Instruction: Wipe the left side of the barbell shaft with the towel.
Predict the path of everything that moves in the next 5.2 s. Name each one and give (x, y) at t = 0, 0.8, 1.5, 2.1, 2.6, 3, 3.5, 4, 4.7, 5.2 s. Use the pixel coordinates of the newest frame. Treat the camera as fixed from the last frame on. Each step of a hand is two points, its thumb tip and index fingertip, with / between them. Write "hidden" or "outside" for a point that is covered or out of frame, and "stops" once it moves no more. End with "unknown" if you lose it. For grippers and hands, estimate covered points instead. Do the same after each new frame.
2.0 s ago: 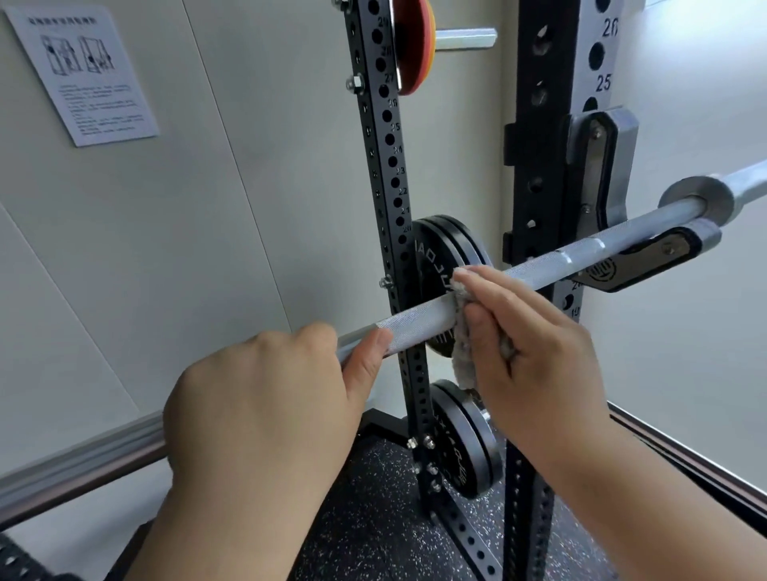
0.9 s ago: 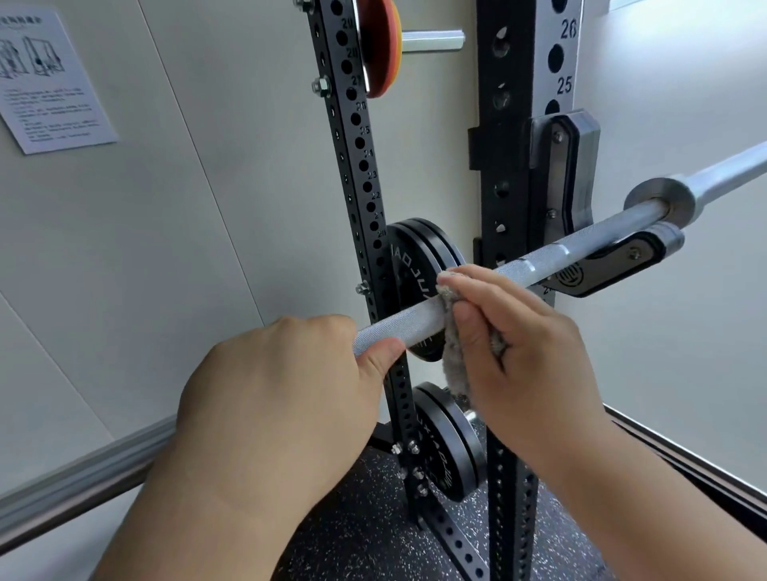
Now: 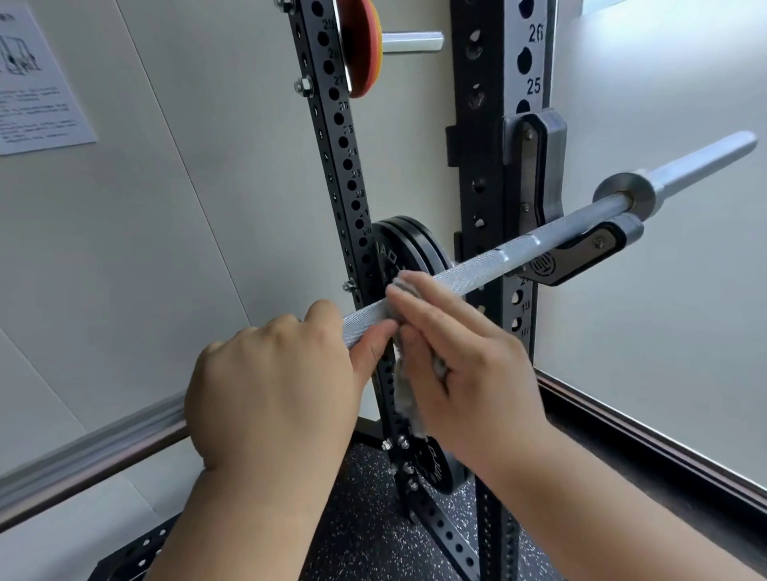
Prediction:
small grey towel: (406, 377) (429, 389) (433, 406) (429, 274) (448, 412) (472, 381) (464, 350) (438, 351) (455, 344) (430, 378)
silver barbell: (369, 320) (375, 322) (371, 318) (391, 312) (354, 325) (387, 310) (409, 305) (395, 308) (399, 308) (457, 280)
left hand: (373, 309)/(311, 363) (351, 335)/(309, 349) (372, 312)/(316, 348) (370, 322)/(332, 347) (362, 300)/(328, 359) (359, 285)/(316, 343) (369, 295)/(321, 353) (346, 278)/(317, 340) (356, 305)/(331, 341) (358, 305)/(335, 353)
right hand: (412, 317)/(396, 288) (422, 310)/(403, 285) (421, 327)/(401, 296) (443, 289)/(425, 266) (415, 331)/(397, 293) (437, 289)/(419, 273) (465, 279)/(442, 257) (441, 294)/(424, 272) (462, 287)/(436, 260) (424, 319)/(400, 290)

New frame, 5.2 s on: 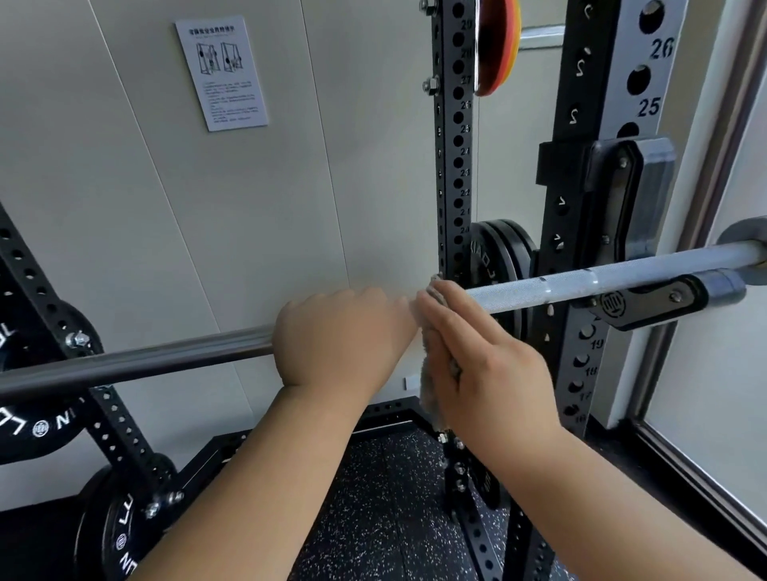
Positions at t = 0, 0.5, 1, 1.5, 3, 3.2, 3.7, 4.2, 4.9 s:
small grey towel: (429, 377) (453, 364) (425, 383) (439, 384) (508, 376) (493, 356) (496, 372) (535, 340) (530, 334)
silver barbell: (485, 300) (423, 313) (398, 315) (423, 308) (477, 302) (475, 300) (471, 302) (485, 301) (498, 298)
left hand: (388, 300)/(363, 333) (398, 283)/(363, 318) (404, 311)/(366, 327) (400, 280)/(365, 318) (439, 289)/(416, 322) (436, 287)/(410, 323) (446, 270)/(410, 305) (448, 311)/(416, 323) (470, 281)/(414, 307)
right hand: (438, 326)/(426, 296) (459, 311)/(447, 282) (433, 332)/(424, 293) (445, 325)/(432, 287) (511, 296)/(496, 270) (508, 301)/(495, 273) (505, 306)/(488, 277) (560, 289)/(543, 261) (539, 302)/(536, 258)

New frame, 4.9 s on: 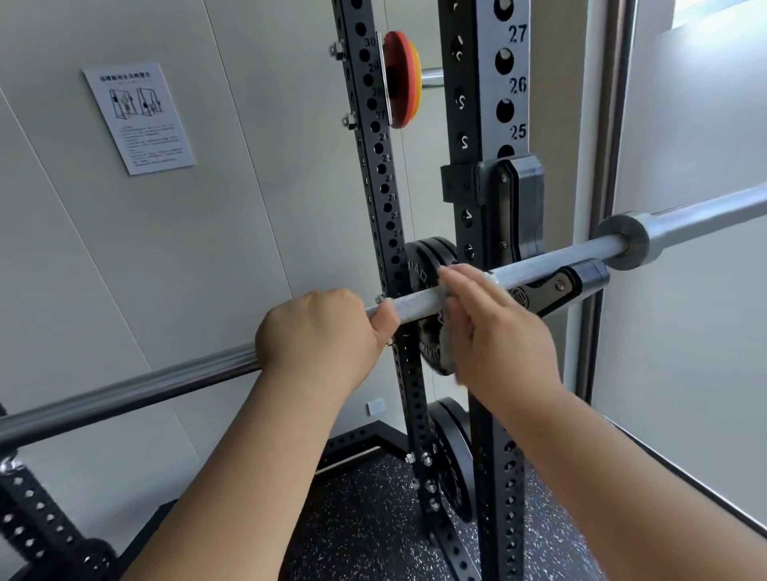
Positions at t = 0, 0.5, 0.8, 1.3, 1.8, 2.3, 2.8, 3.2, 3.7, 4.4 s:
small grey towel: (447, 335) (432, 355) (451, 350) (416, 388) (463, 326) (434, 376) (475, 330) (481, 316) (463, 363) (474, 359)
silver barbell: (415, 307) (398, 312) (413, 307) (464, 290) (426, 302) (404, 304) (439, 295) (440, 297) (439, 297) (452, 295)
left hand: (387, 293)/(341, 325) (390, 324)/(347, 337) (397, 322)/(360, 324) (389, 291)/(356, 327) (381, 281)/(355, 323) (402, 306)/(375, 328) (409, 285)/(372, 323) (412, 279)/(369, 318) (426, 304)/(404, 325) (426, 265)/(406, 299)
right hand: (449, 305)/(443, 267) (438, 312)/(426, 277) (461, 301)/(451, 269) (423, 332)/(408, 294) (477, 299)/(467, 267) (443, 326)/(424, 290) (489, 283)/(478, 258) (496, 280)/(490, 269) (468, 306)/(460, 278) (481, 303)/(472, 276)

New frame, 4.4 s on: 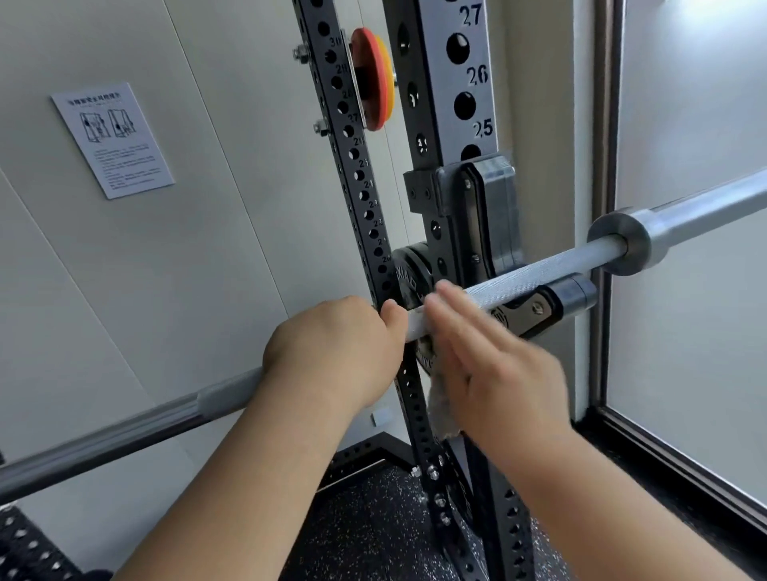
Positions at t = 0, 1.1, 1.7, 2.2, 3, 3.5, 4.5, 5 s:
small grey towel: (441, 401) (462, 364) (464, 337) (444, 412) (460, 364) (473, 348) (469, 355) (433, 387)
silver barbell: (416, 323) (443, 311) (443, 311) (437, 316) (436, 315) (427, 320) (449, 309) (401, 330)
left hand: (383, 291)/(364, 330) (411, 316)/(378, 353) (396, 287)/(383, 303) (408, 288)/(380, 339) (392, 305)/(353, 357) (359, 325)/(322, 373) (432, 293)/(380, 335) (376, 334)/(332, 359)
right hand: (447, 333)/(435, 301) (474, 333)/(471, 283) (467, 342)/(478, 281) (476, 362)/(460, 281) (466, 353)/(466, 286) (485, 326)/(478, 273) (479, 323)/(472, 274) (446, 334)/(428, 292)

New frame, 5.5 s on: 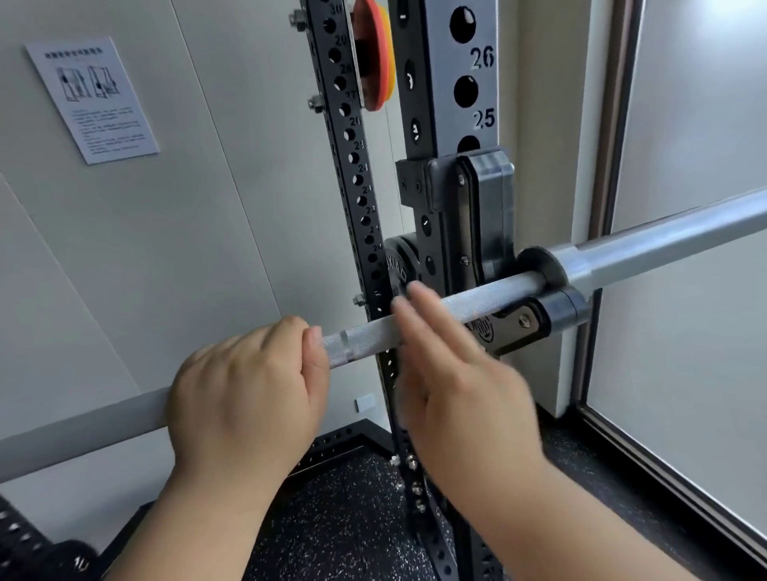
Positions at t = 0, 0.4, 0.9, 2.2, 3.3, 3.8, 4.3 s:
small grey towel: (401, 401) (347, 433) (406, 389) (391, 389) (369, 410) (417, 366) (411, 396)
silver barbell: (369, 339) (415, 322) (363, 340) (372, 331) (367, 334) (392, 327) (396, 327)
left hand: (301, 326)/(291, 369) (320, 306)/(286, 369) (305, 325)/(281, 378) (399, 336)/(347, 346) (340, 324)/(314, 370) (349, 298)/(328, 323) (349, 287)/(327, 340)
right hand: (405, 357)/(393, 302) (350, 385)/(357, 327) (412, 331)/(397, 304) (392, 392)/(398, 315) (388, 395)/(382, 325) (438, 356)/(437, 290) (433, 391)/(428, 321)

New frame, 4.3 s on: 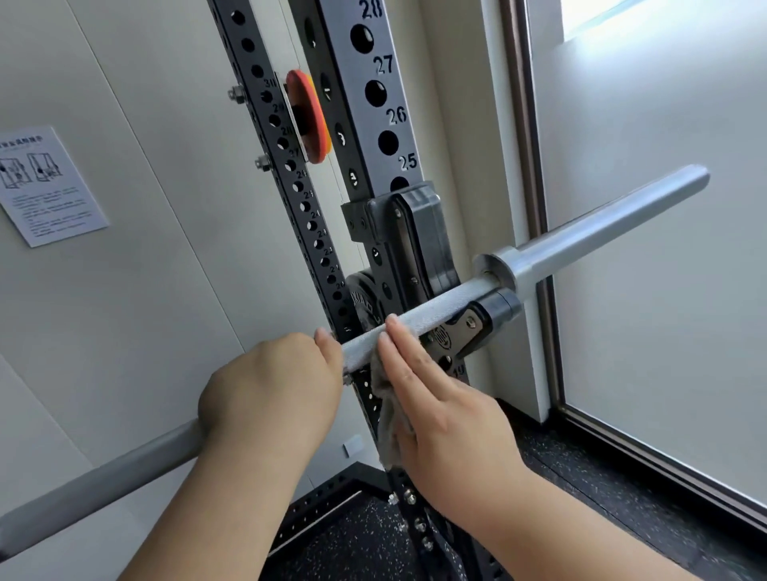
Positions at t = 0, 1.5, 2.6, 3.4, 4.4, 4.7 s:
small grey towel: (385, 407) (535, 294) (529, 300) (521, 306) (510, 315) (524, 298)
silver barbell: (362, 349) (485, 285) (477, 290) (476, 291) (463, 298) (471, 291)
left hand: (314, 319)/(301, 372) (429, 275)/(407, 297) (426, 274)/(408, 336) (437, 301)/(410, 327) (433, 320)/(403, 320) (439, 292)/(404, 334)
right hand: (404, 399)/(389, 337) (547, 288)/(535, 256) (521, 275)/(503, 252) (523, 297)/(509, 263) (518, 305)/(504, 270) (534, 285)/(517, 256)

